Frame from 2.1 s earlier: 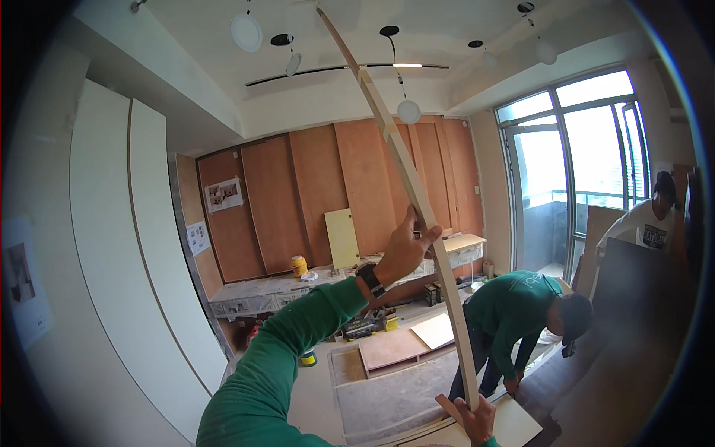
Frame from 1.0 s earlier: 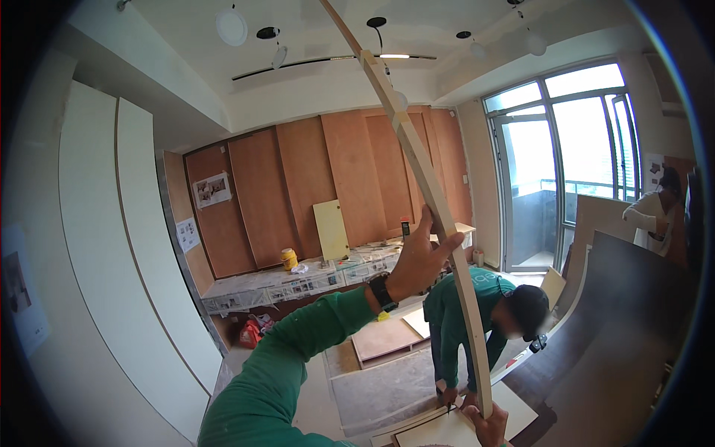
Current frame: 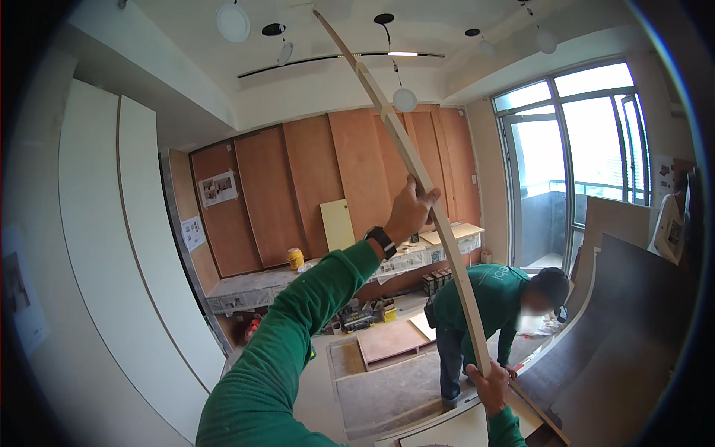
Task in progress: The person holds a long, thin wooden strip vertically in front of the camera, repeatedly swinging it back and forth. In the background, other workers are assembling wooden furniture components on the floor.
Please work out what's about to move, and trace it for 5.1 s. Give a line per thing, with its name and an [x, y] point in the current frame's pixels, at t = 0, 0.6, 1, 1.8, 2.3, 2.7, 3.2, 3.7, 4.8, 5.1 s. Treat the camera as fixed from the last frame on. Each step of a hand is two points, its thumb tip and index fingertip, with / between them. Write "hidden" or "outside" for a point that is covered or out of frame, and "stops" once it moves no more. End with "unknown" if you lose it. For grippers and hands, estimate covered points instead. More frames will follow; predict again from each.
long wooden strip with taped extension: [432, 203] [482, 239] [486, 244] [419, 197] [412, 193] [434, 203] [479, 245] [454, 249] [379, 196] [383, 212]
left hand: [437, 189]/[426, 184] [507, 268]/[469, 224] [511, 281]/[467, 227] [414, 173]/[412, 175] [406, 170]/[404, 172] [444, 211]/[434, 197] [498, 287]/[469, 246] [468, 288]/[440, 246] [374, 177]/[376, 176] [386, 214]/[370, 195]
right hand: [469, 366]/[479, 370] [489, 429]/[495, 428] [489, 437]/[495, 437] [457, 352]/[469, 357] [447, 331]/[459, 338] [468, 386]/[477, 391] [478, 444]/[484, 443] outside [413, 348]/[426, 353] [417, 399]/[429, 402]

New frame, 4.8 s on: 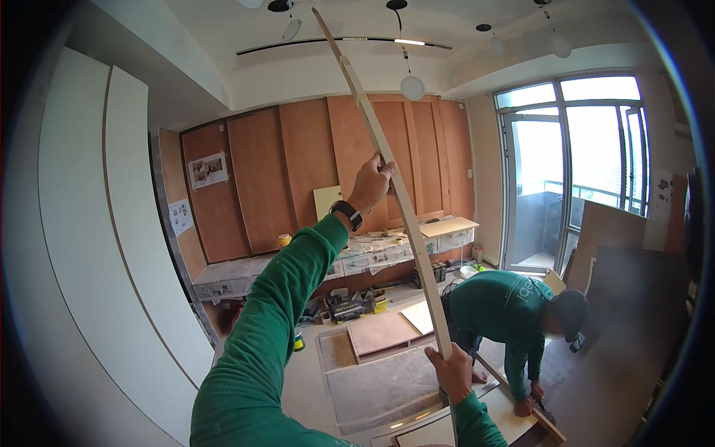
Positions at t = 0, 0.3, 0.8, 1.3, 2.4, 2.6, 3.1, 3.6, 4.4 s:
long wooden strip with taped extension: [399, 184] [406, 203] [449, 242] [451, 242] [396, 193] [410, 206] [409, 190] stops
left hand: [393, 163]/[392, 162] [411, 205]/[390, 182] [477, 295]/[434, 226] [476, 291]/[433, 223] [391, 171]/[366, 150] [407, 185]/[383, 161] [404, 165]/[382, 148] [403, 173]/[382, 154] [404, 171]/[383, 154]
right hand: [428, 349]/[440, 354] [430, 402]/[441, 404] outside outside [432, 358]/[443, 361] [441, 372]/[452, 376] [442, 347]/[454, 351] [438, 355]/[448, 361] [439, 360]/[450, 364]

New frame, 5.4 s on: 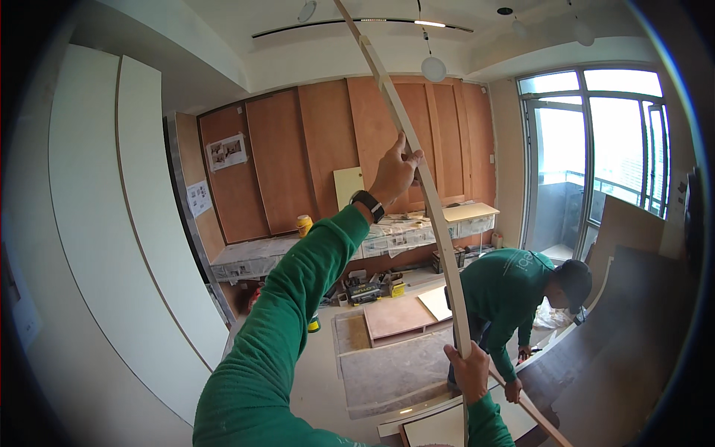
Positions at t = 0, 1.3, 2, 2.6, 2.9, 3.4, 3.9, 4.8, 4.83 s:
long wooden strip with taped extension: [426, 179] [415, 189] [422, 249] [371, 196] [356, 183] [364, 199] [383, 256] [343, 196] [343, 193]
left hand: [420, 153]/[401, 135] [428, 213]/[394, 168] [440, 311]/[401, 234] [374, 191]/[357, 159] [360, 165]/[346, 144] [368, 220]/[348, 182] [394, 312]/[360, 249] [344, 174]/[333, 152] [343, 170]/[333, 150]
right hand: [447, 347]/[459, 354] [431, 415]/[444, 409] outside [389, 403]/[404, 406] [376, 376]/[393, 381] [387, 423]/[396, 420] outside [366, 388]/[384, 394] [364, 383]/[382, 390]

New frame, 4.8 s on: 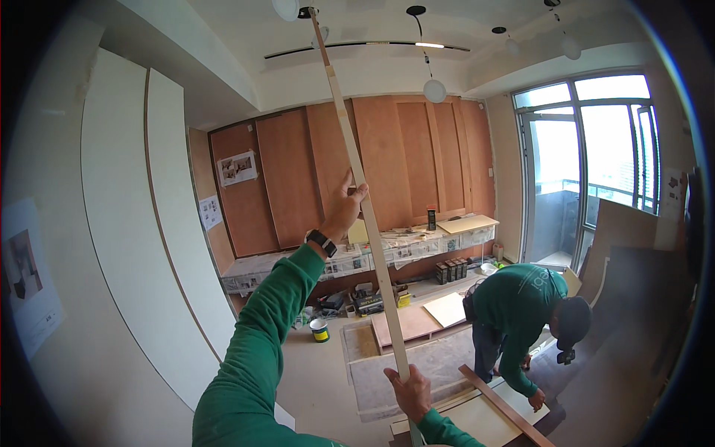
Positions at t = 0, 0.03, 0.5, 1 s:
long wooden strip with taped extension: [365, 203] [365, 201] [380, 207] [438, 201]
left hand: [365, 185]/[354, 167] [364, 182]/[354, 165] [384, 206]/[371, 188] [445, 197]/[429, 177]
right hand: [386, 371]/[401, 378] [385, 367]/[400, 374] [402, 383]/[413, 389] [454, 382]/[462, 388]

